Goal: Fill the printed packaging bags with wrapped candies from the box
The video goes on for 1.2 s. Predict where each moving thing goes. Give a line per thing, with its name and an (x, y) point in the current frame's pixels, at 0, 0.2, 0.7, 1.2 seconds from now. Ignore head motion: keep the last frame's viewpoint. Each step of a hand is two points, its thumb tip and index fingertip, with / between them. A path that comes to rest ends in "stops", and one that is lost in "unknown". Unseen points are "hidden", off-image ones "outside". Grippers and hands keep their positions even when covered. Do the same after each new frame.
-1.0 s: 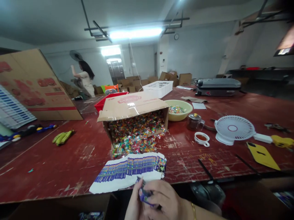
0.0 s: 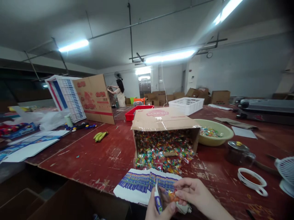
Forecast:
orange candy in clear wrapper: (173, 196) (174, 202) (182, 200) (185, 197)
left hand: (173, 202)/(164, 191) (178, 205)/(168, 191) (180, 198)/(167, 186) (168, 204)/(158, 195)
right hand: (176, 191)/(173, 186) (180, 201)/(177, 194) (185, 188)/(183, 198) (187, 188)/(190, 196)

